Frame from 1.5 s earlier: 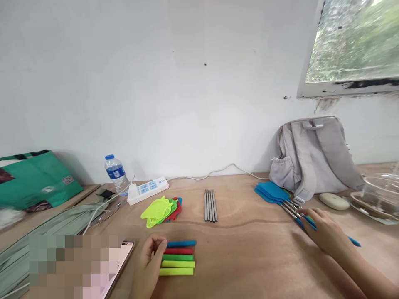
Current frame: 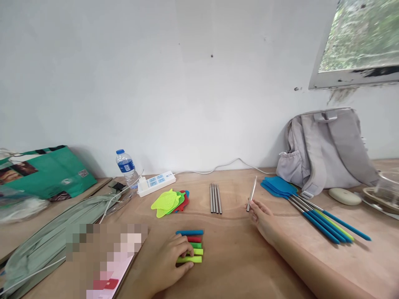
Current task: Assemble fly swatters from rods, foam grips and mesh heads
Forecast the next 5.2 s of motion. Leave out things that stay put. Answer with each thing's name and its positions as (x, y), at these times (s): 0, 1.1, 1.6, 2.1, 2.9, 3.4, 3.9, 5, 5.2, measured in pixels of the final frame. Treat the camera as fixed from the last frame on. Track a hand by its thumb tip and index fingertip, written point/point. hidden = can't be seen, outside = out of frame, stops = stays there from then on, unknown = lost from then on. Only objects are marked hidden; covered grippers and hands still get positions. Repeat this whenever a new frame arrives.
steel rod: (252, 194) (257, 243) (255, 254) (256, 255) (249, 256) (258, 250) (250, 216) (250, 233) (250, 235)
yellow foam grip: (190, 259) (218, 259) (225, 270) (229, 270) (223, 269) (227, 268) (253, 246) (270, 242) (270, 244)
yellow mesh swatter head: (165, 201) (165, 201) (165, 201) (165, 201) (165, 201) (165, 201) (165, 201) (203, 233) (203, 234)
left hand: (189, 266)/(191, 262) (219, 263)/(222, 260) (230, 273)/(233, 265) (233, 272)/(234, 268) (228, 272)/(226, 270) unknown
right hand: (248, 205)/(250, 207) (251, 232)/(245, 252) (237, 249)/(229, 262) (234, 251)/(228, 269) (247, 246)/(255, 255) (237, 256)/(241, 264) (243, 226)/(248, 228) (260, 243)/(258, 246) (260, 246)/(258, 249)

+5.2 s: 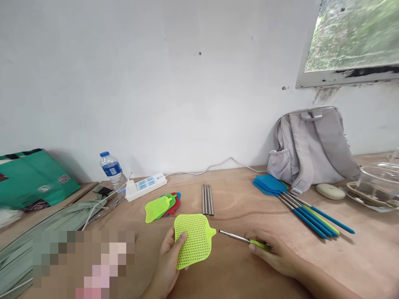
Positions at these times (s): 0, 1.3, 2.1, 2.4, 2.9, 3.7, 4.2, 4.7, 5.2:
steel rod: (239, 238) (241, 244) (239, 246) (233, 240) (233, 214) (227, 225) (221, 224) (223, 227) (220, 224)
yellow foam grip: (261, 245) (263, 245) (254, 242) (251, 241) (257, 226) (243, 257) (228, 246) stops
yellow mesh swatter head: (193, 239) (198, 250) (196, 252) (191, 244) (196, 199) (208, 181) (208, 189) (209, 191) (202, 191)
left hand: (188, 232)/(186, 224) (208, 255)/(199, 247) (206, 256)/(197, 247) (200, 248)/(195, 245) (164, 228)/(169, 223) (232, 209)/(224, 210) (235, 212)/(216, 218) (234, 216)/(217, 221) (229, 217)/(212, 219)
right hand: (251, 247)/(249, 250) (254, 249)/(247, 248) (247, 247)/(247, 249) (246, 247)/(241, 243) (253, 227)/(249, 225) (232, 248)/(233, 249) (241, 232)/(241, 237) (240, 234)/(240, 240) (240, 236)/(239, 241)

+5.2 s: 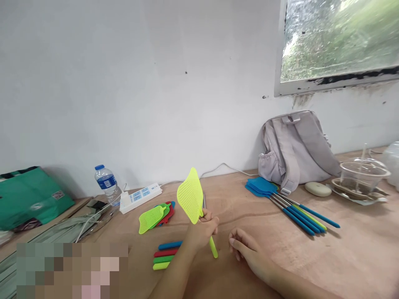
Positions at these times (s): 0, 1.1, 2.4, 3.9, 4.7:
steel rod: (208, 227) (214, 230) (242, 212) (279, 198) (279, 198)
steel rod: (205, 206) (205, 206) (205, 206) (205, 206) (216, 214)
yellow foam grip: (213, 247) (213, 253) (251, 245) (303, 216) (303, 216)
yellow mesh swatter head: (191, 196) (216, 195) (233, 181) (257, 184) (257, 184)
left hand: (218, 220)/(202, 224) (228, 222)/(217, 226) (234, 280)/(235, 263) (205, 286)/(217, 285) (169, 258)/(175, 261)
right hand: (230, 239)/(230, 245) (211, 203)/(208, 176) (244, 226)/(242, 230) (248, 242)/(241, 241) (220, 224)/(221, 225)

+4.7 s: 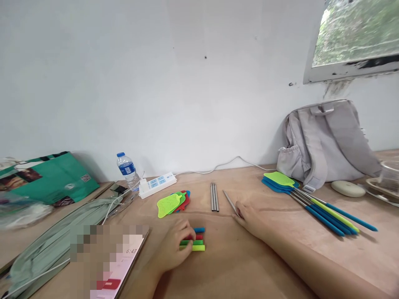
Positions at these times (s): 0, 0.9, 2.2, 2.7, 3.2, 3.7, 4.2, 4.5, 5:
steel rod: (231, 204) (266, 240) (267, 265) (250, 251) (255, 241) (251, 221) (248, 222) (237, 220) (233, 221)
yellow foam grip: (195, 248) (224, 251) (237, 274) (227, 264) (229, 258) (249, 253) (250, 256) (254, 252) (251, 231)
yellow mesh swatter head: (168, 204) (168, 204) (168, 204) (168, 204) (168, 204) (169, 202) (174, 209) (173, 204) (193, 228)
left hand: (188, 240)/(194, 243) (221, 253)/(223, 261) unknown
right hand: (236, 215)/(236, 215) (258, 232)/(250, 247) (241, 257)/(220, 250) (244, 237)/(251, 264) (236, 237)/(241, 252) (242, 226)/(247, 235) (240, 231)/(247, 234) (238, 231)/(244, 231) (243, 230)/(241, 232)

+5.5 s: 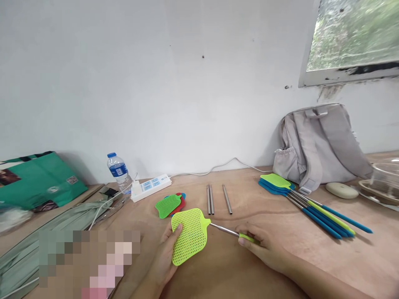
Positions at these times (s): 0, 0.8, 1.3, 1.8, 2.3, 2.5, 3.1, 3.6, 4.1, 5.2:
steel rod: (227, 230) (231, 231) (235, 241) (236, 246) (240, 245) (237, 243) (282, 199) (284, 199) (288, 203) (288, 203)
steel rod: (227, 199) (227, 199) (227, 199) (227, 199) (227, 199) (227, 199) (227, 199) (227, 199) (222, 200) (257, 238)
yellow foam grip: (249, 238) (251, 231) (254, 239) (255, 240) (256, 241) (255, 237) (302, 212) (308, 218) (315, 225) (315, 225)
green foam grip: (183, 248) (183, 248) (183, 248) (183, 248) (183, 248) (183, 248) (183, 248) (183, 248) (183, 248) (192, 252)
yellow mesh swatter head: (190, 234) (191, 240) (197, 252) (199, 257) (201, 256) (198, 251) (254, 183) (263, 186) stops
left hand: (184, 224)/(181, 211) (188, 228)/(185, 218) (204, 253)/(202, 241) (204, 258)/(206, 251) (207, 256)/(206, 248) (199, 246)/(196, 233) (173, 225)/(170, 227) (172, 225)/(171, 225) (182, 243)/(191, 238) (194, 257)/(198, 256)
right hand: (241, 241)/(237, 240) (247, 233)/(238, 231) (245, 242)/(247, 247) (245, 247)/(243, 249) (246, 246)/(245, 244) (249, 249)/(246, 238) (293, 210)/(294, 208) (289, 213)/(284, 209) (229, 211)/(224, 204) (251, 230)/(242, 240)

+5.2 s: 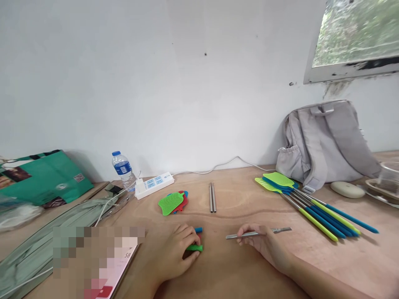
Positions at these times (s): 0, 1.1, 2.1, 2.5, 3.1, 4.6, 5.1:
steel rod: (257, 233) (255, 258) (258, 230) (255, 217) (236, 208) (228, 230) (234, 232)
green foam grip: (194, 248) (218, 265) (231, 234) (241, 243) (252, 237) (252, 232) (253, 230)
green mesh swatter head: (171, 203) (171, 203) (172, 202) (171, 204) (173, 209) (189, 232) (194, 237)
left hand: (196, 253)/(200, 252) (228, 270)/(220, 268) (167, 215)/(168, 203) (170, 217)/(171, 206) (162, 220)/(168, 212) (184, 219)/(186, 215) (202, 239)/(198, 229)
right hand: (252, 227)/(243, 237) (238, 247)/(242, 275) (244, 229)/(251, 241) (243, 224)/(247, 230) (241, 228)/(244, 223) (242, 237)/(237, 235) (248, 237)/(242, 236)

